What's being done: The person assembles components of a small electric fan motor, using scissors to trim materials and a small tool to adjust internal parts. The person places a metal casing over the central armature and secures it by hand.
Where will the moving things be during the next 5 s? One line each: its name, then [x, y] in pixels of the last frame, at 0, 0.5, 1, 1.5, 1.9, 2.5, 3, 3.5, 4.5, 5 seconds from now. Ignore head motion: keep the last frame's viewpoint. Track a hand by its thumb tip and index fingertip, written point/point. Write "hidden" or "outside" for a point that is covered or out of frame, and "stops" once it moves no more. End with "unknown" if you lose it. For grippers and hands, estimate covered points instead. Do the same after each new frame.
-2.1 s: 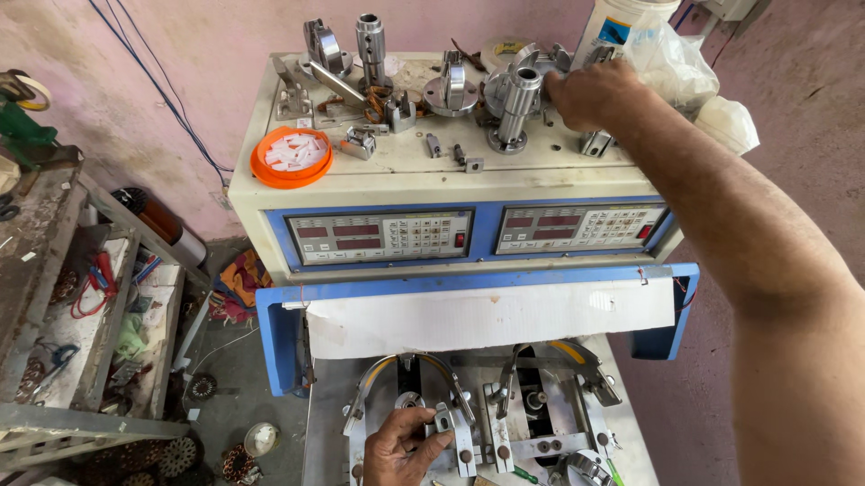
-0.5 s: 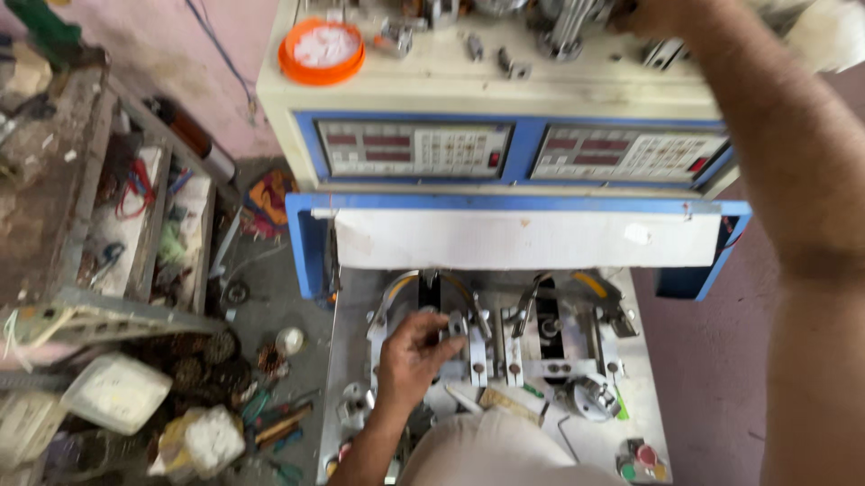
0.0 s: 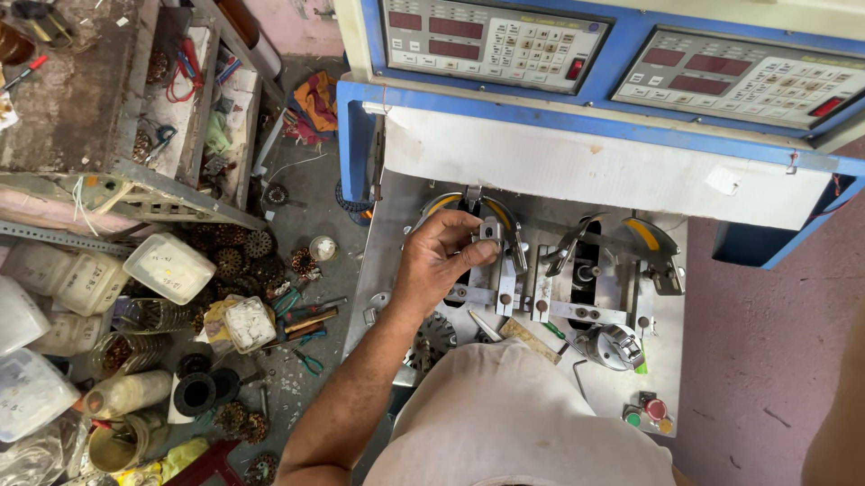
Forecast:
small metal block with hole: [489, 234] [474, 216] [507, 228] [515, 230] [518, 233] [526, 259] [529, 255] [523, 246] [519, 232] [515, 219]
small dark hex key: hidden hidden hidden [530, 241] [536, 244] hidden hidden [592, 239] [580, 214] [554, 188]
left hand: [486, 247]/[480, 225] [466, 217]/[465, 202] [495, 228]/[492, 212] [507, 241]/[502, 222] [509, 248]/[504, 226] [523, 277]/[516, 247] [530, 280]/[516, 244] [526, 270]/[511, 235] [523, 254]/[515, 216] [521, 243]/[513, 200]

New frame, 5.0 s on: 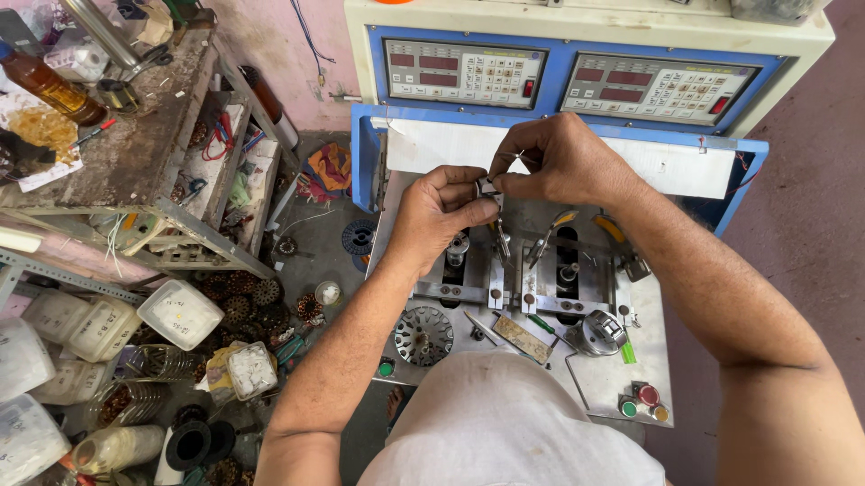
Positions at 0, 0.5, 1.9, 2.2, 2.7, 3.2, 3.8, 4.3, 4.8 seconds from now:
small metal block with hole: [487, 188] [488, 176] [478, 180] [481, 195] [486, 223] [482, 230] stops
small dark hex key: [515, 158] [520, 137] [513, 163] [534, 144] [548, 176] [519, 181] [512, 184] [511, 210] [515, 193]
left hand: [492, 206]/[485, 176] [490, 196]/[484, 166] [486, 192]/[478, 167] [485, 211]/[475, 185] [488, 238]/[481, 212] [486, 244]/[479, 218] stops
right hand: [504, 187]/[501, 173] [502, 173]/[500, 162] [501, 181]/[490, 170] [521, 173]/[507, 148] [547, 187]/[553, 190] [523, 193]/[516, 175] [516, 200]/[510, 182] [495, 219]/[500, 205] [493, 219]/[504, 209]

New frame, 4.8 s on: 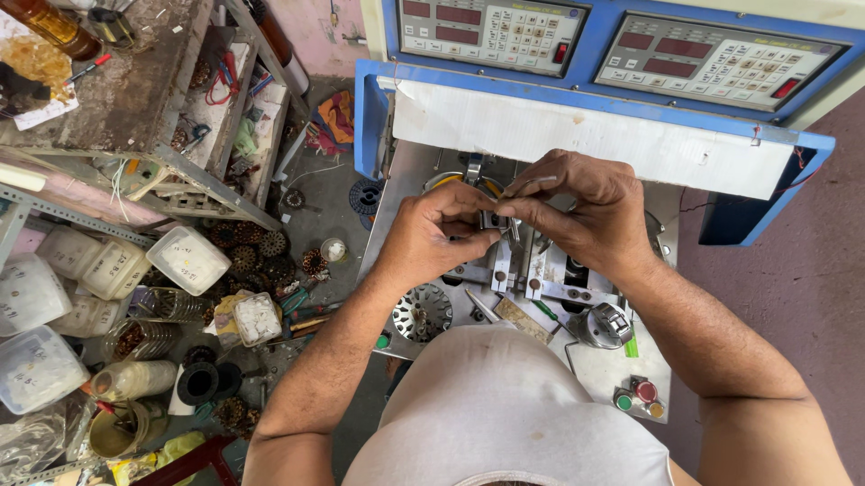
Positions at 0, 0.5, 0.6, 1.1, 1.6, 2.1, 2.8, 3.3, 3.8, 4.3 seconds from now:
small dark hex key: [535, 184] [515, 171] [514, 174] [521, 176] [545, 190] [530, 189] [532, 230] [538, 236] [536, 242] [543, 247]
right hand: [508, 211]/[521, 201] [504, 207]/[514, 196] [503, 210]/[515, 201] [501, 215]/[509, 205] [498, 214]/[513, 201] [500, 217]/[514, 204] [506, 242]/[511, 206] [509, 231]/[515, 205] stops

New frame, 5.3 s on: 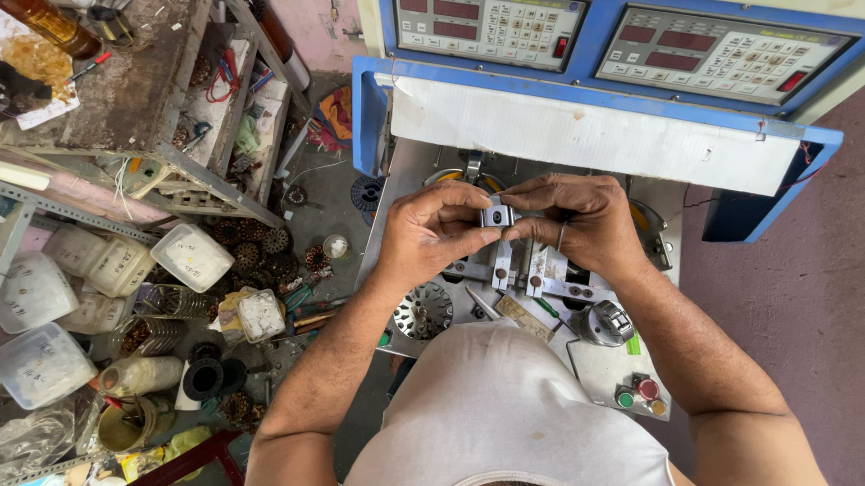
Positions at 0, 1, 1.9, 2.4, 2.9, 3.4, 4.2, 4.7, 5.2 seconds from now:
small metal block with hole: [497, 216] [492, 215] [493, 217] [492, 215] [491, 215] [483, 214] [481, 216] [473, 217] [470, 235]
small dark hex key: [561, 235] [512, 224] [513, 227] [512, 226] [507, 228] hidden hidden hidden hidden
left hand: [490, 235]/[483, 203] [487, 235]/[483, 202] [487, 238]/[483, 205] [486, 235]/[483, 205] [485, 234]/[481, 205] [493, 230]/[481, 195] [489, 226]/[481, 200] [479, 227]/[470, 201] [476, 249]/[469, 221]
right hand: [513, 232]/[511, 205] [535, 220]/[518, 200] [528, 219]/[515, 212] [528, 223]/[513, 214] [521, 229]/[507, 211] [513, 233]/[501, 211] [505, 230]/[497, 209] [497, 235]/[488, 211] [488, 245]/[483, 217]

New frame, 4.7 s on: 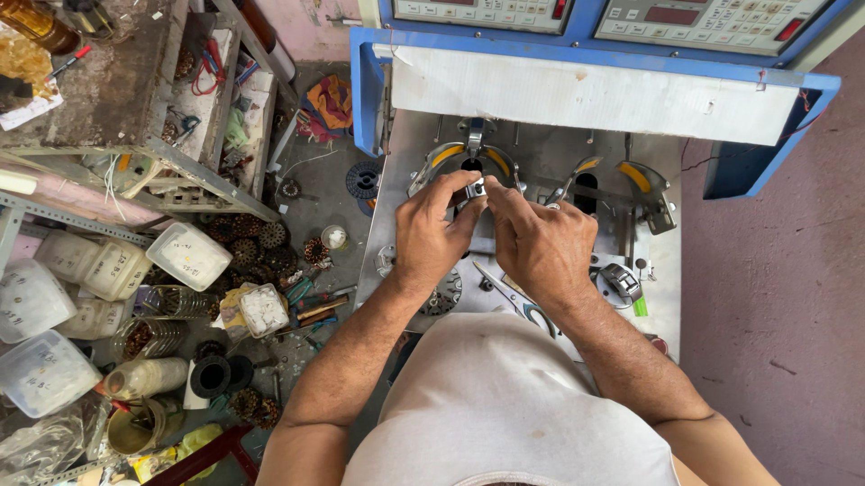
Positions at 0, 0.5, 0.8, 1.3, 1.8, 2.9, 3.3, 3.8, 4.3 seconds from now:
small metal block with hole: [476, 189] [472, 208] [427, 224] [393, 254] [408, 271] [337, 267] [321, 263] [310, 270] [370, 301]
round flanged metal fixture: [387, 261] [387, 261] [387, 261] [387, 261] [387, 261] [387, 261] [360, 259] [348, 247] [400, 320]
left hand: [482, 199]/[473, 173] [479, 222]/[471, 194] [434, 235]/[431, 218] [396, 259]/[398, 248] [399, 268]/[406, 258] [339, 269]/[338, 259] [330, 267]/[328, 257] [337, 263]/[330, 252] [393, 326]/[400, 291]
right hand: [502, 206]/[492, 181] [493, 217]/[487, 188] [495, 259]/[499, 246] [486, 319]/[486, 312] [490, 316]/[493, 309] [398, 270]/[394, 252] [373, 264]/[369, 250] [360, 261]/[362, 243] [381, 309]/[374, 258]

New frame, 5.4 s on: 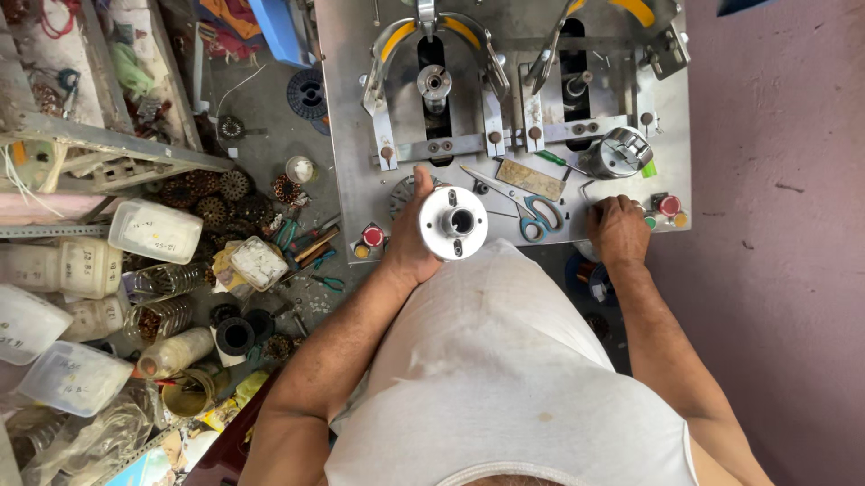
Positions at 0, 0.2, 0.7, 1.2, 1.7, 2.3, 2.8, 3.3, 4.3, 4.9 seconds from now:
long silver hex key: [585, 193] [591, 193] [488, 207] [471, 205] [447, 193] [431, 211] [438, 212] [445, 214] [432, 287] [566, 185]
round flanged metal fixture: [453, 223] [454, 223] [462, 244] [442, 238] [419, 224] [393, 243] [405, 258] [383, 224] [402, 249] [398, 231]
left hand: [421, 179]/[465, 217] [424, 171]/[468, 208] [436, 173]/[470, 218] [412, 171]/[451, 216] [387, 156]/[432, 195] [394, 176]/[415, 223] [419, 196]/[432, 239] [367, 156]/[398, 192] [395, 173]/[421, 221] [376, 162]/[409, 208]
right hand: [591, 213]/[600, 211] [596, 209]/[598, 198] [514, 224]/[496, 205] [491, 226]/[468, 209] [446, 227]/[423, 198] [432, 235]/[405, 215] [461, 249]/[419, 249] [461, 228]/[414, 223] [448, 292]/[417, 301] [567, 192]/[570, 189]

